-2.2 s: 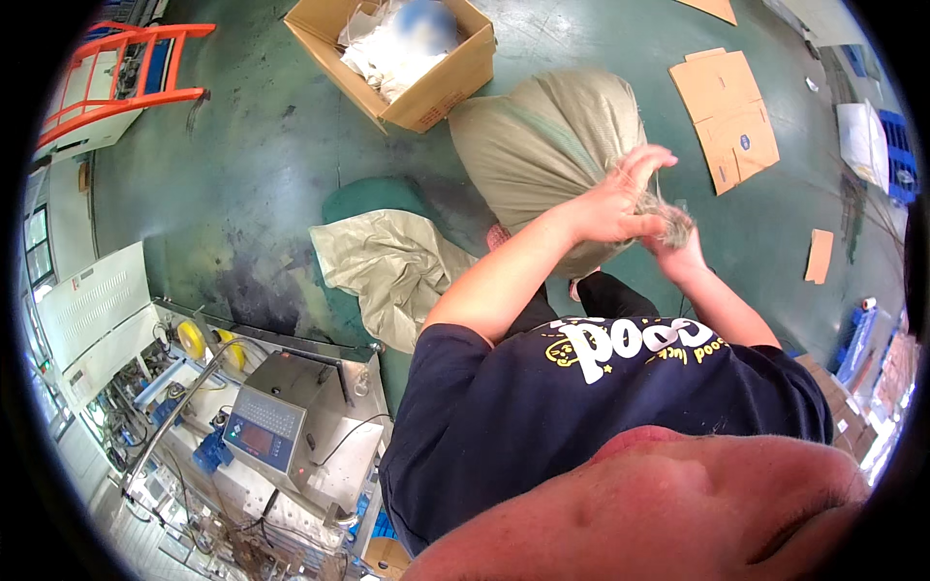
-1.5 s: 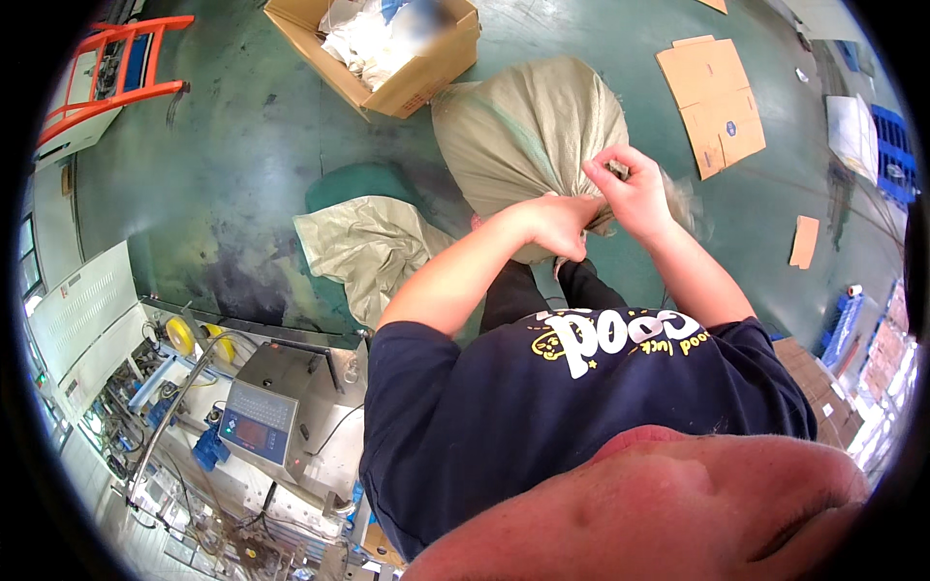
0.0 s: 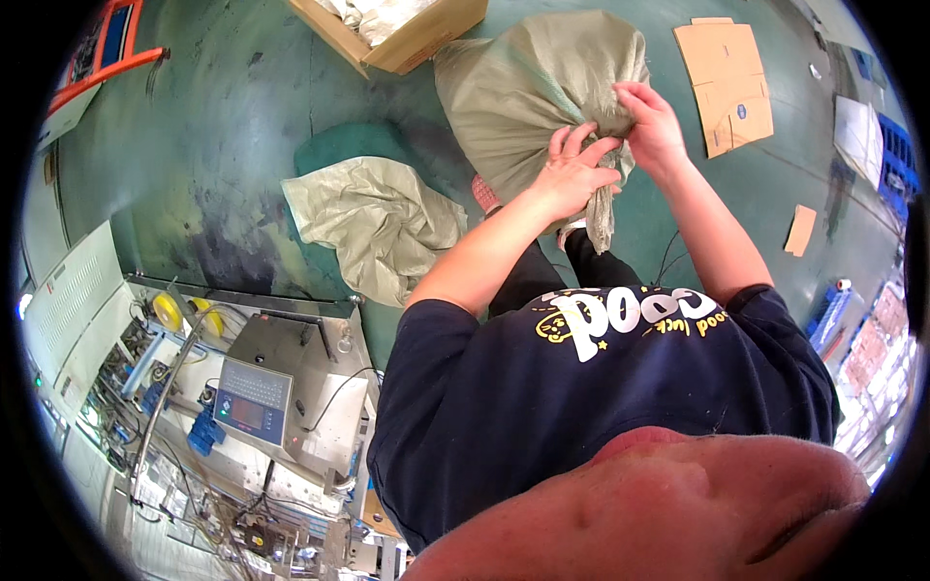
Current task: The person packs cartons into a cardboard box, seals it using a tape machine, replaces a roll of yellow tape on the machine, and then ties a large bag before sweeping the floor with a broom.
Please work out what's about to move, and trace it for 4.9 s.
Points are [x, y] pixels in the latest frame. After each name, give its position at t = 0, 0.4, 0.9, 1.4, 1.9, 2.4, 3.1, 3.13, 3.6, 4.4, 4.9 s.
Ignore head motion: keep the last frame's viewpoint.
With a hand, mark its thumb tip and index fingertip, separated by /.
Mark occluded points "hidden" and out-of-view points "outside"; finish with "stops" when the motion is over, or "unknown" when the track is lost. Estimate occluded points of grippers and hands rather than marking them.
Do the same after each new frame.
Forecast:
full grey-green woven sack: [541, 105] [542, 118] [525, 119] [605, 116] [778, 128] [797, 159] [797, 159] [797, 159] [797, 159] hidden hidden
empty grey-green woven sack: [378, 222] [378, 222] [378, 222] [378, 222] [378, 222] [378, 222] [378, 222] [398, 292] [413, 293] [397, 470] [410, 499]
left hand: [607, 194]/[615, 184] [545, 204]/[543, 193] [530, 209]/[539, 232] [865, 207]/[850, 225] unknown
right hand: [624, 90]/[618, 83] [628, 117]/[629, 116] [568, 199]/[556, 185] [795, 209]/[796, 200] [893, 264]/[894, 257] [689, 302]/[687, 293] [662, 282]/[664, 254] [663, 282]/[665, 253] [578, 221]/[595, 210] [470, 368]/[459, 366] [386, 457]/[383, 442]

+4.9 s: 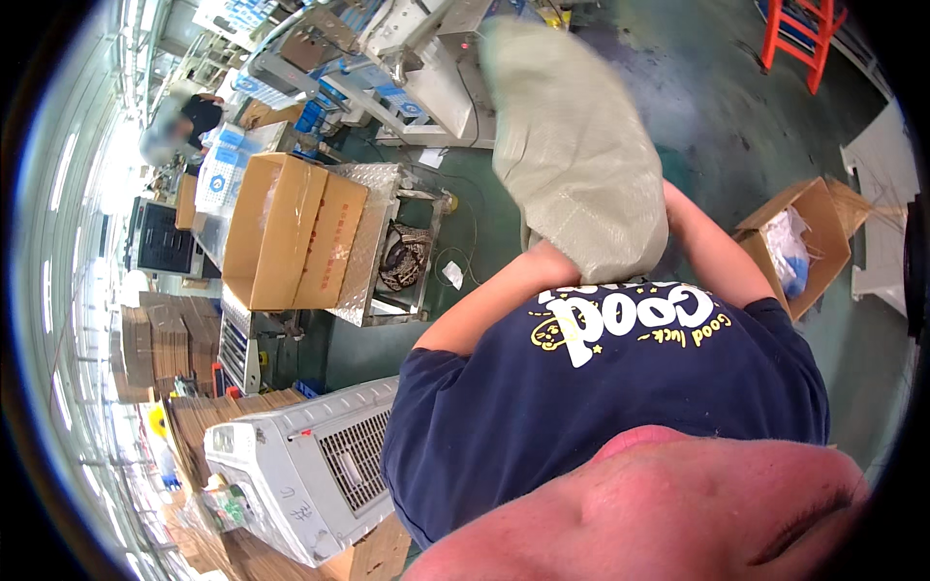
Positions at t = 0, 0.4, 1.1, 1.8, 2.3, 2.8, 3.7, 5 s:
empty grey-green woven sack: [578, 160] [502, 161] [412, 113] [393, 80] [383, 100] [387, 100] [380, 83] [397, 75]
left hand: [613, 257]/[616, 218] [464, 250]/[460, 236] [417, 121]/[419, 114] [409, 123]/[412, 116] [390, 109]/[392, 108] [397, 104]/[399, 107] [389, 105]/[384, 99] [395, 85]/[400, 91]
right hand: [610, 160]/[588, 157] [579, 131]/[571, 122] [426, 105]/[430, 104] [432, 105]/[438, 117] [404, 119]/[408, 120] [397, 110]/[401, 106] [429, 128]/[435, 113] [447, 80]/[446, 81]

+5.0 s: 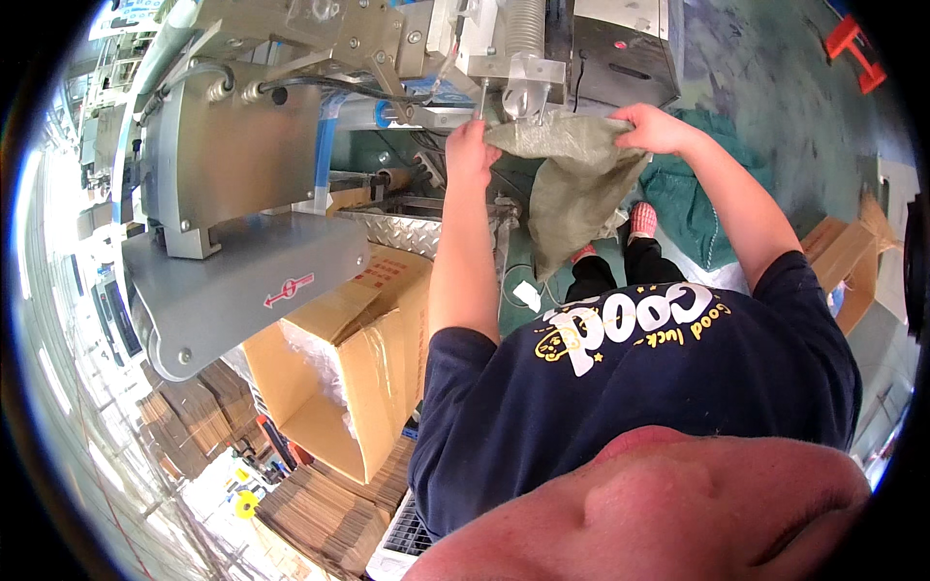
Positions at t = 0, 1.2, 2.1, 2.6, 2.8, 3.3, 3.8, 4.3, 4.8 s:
empty grey-green woven sack: [574, 182] [559, 185] [571, 170] [579, 164] [581, 166] [580, 159] [533, 150] [572, 169] [566, 169]
left hand: [483, 116]/[486, 121] [464, 113]/[465, 100] [549, 148]/[522, 132] [542, 127]/[537, 131] [554, 121]/[549, 121] [532, 89]/[547, 101] [619, 172]/[575, 119] [557, 146]/[555, 134] [542, 129]/[533, 126]
right hand: [619, 146]/[603, 131] [559, 154]/[558, 129] [577, 133]/[601, 122] [586, 113]/[610, 102] [586, 98]/[598, 88] [596, 85]/[601, 67] [578, 135]/[579, 126] [591, 115]/[582, 108] [571, 120]/[562, 105]

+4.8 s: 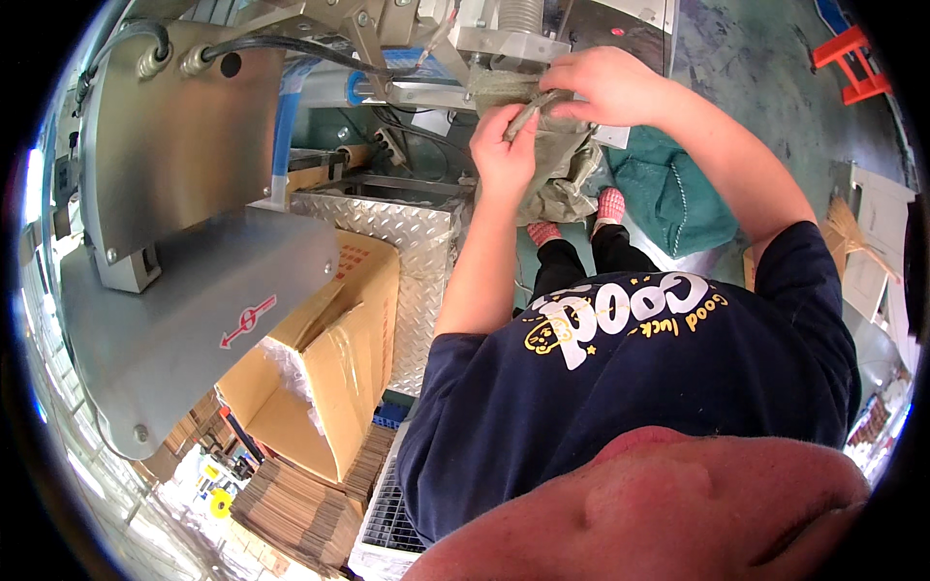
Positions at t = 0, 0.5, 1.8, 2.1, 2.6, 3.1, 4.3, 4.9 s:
empty grey-green woven sack: [557, 160] [548, 156] [546, 158] [553, 158] [529, 143] [534, 154] [565, 153] [577, 171]
left hand: [532, 114]/[521, 110] [521, 105]/[512, 97] [524, 110]/[513, 92] [540, 122]/[511, 96] [561, 241]/[496, 213] [568, 247]/[572, 223] [461, 225]/[469, 211] [519, 160]/[507, 153]
right hand: [567, 108]/[559, 90] [556, 106]/[560, 94] [565, 141]/[567, 117] [601, 234]/[614, 225] [518, 191]/[505, 202] [607, 257]/[596, 244] [640, 191]/[621, 177] [580, 146]/[586, 82]

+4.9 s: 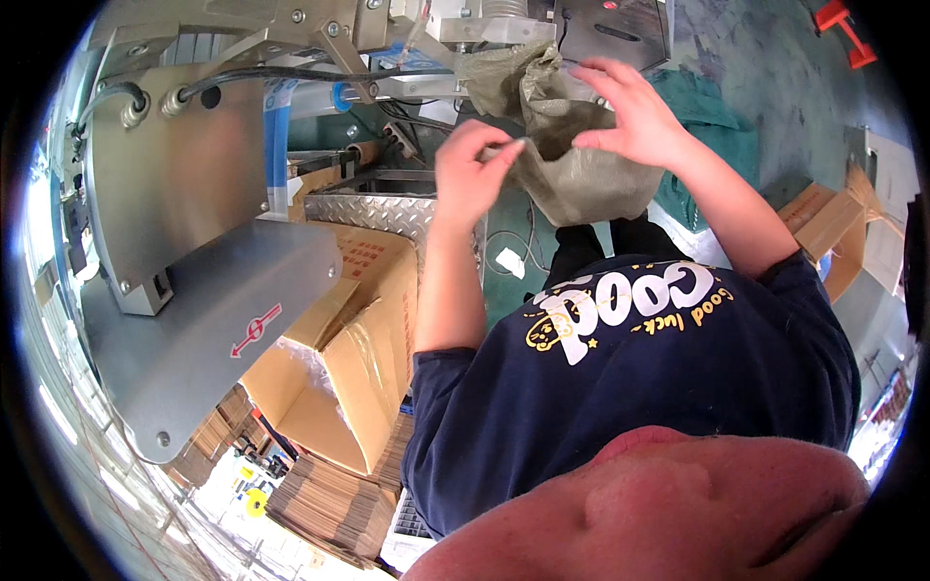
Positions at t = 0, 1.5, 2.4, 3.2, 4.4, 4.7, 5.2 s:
empty grey-green woven sack: [578, 153] [554, 143] [559, 135] [569, 140] [541, 108] [590, 163] [590, 163]
left hand: [518, 147]/[506, 140] [464, 91]/[455, 87] [468, 66]/[464, 62] [523, 87]/[512, 91] [545, 196]/[541, 166] [493, 258]/[486, 251] [623, 242]/[625, 226]
right hand: [580, 127]/[579, 61] [541, 99]/[547, 86] [554, 96]/[553, 88] [555, 95]/[553, 86] [652, 72]/[661, 39] [662, 250]/[660, 227] [707, 391]/[712, 385]

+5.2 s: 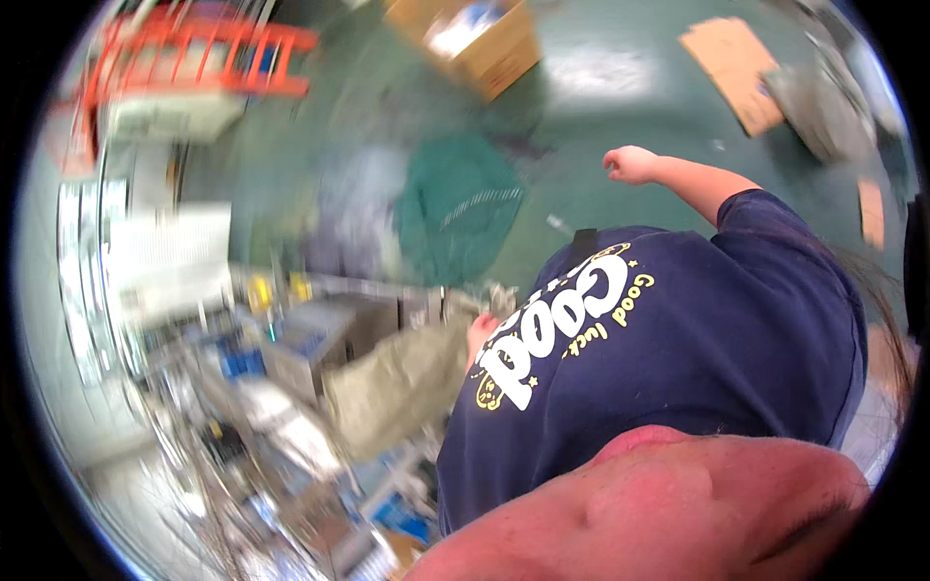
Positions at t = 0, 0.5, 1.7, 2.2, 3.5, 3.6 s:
open cardboard box of white scraps: [465, 38] [465, 38] [454, 31] [447, 21] stops
straw broom: outside outside outside outside [406, 22] [406, 23]
left hand: [496, 321]/[488, 316] [583, 137]/[579, 130] [513, 28]/[509, 35] outside outside outside
right hand: [613, 179]/[609, 168] [719, 167]/[717, 158] outside outside outside outside

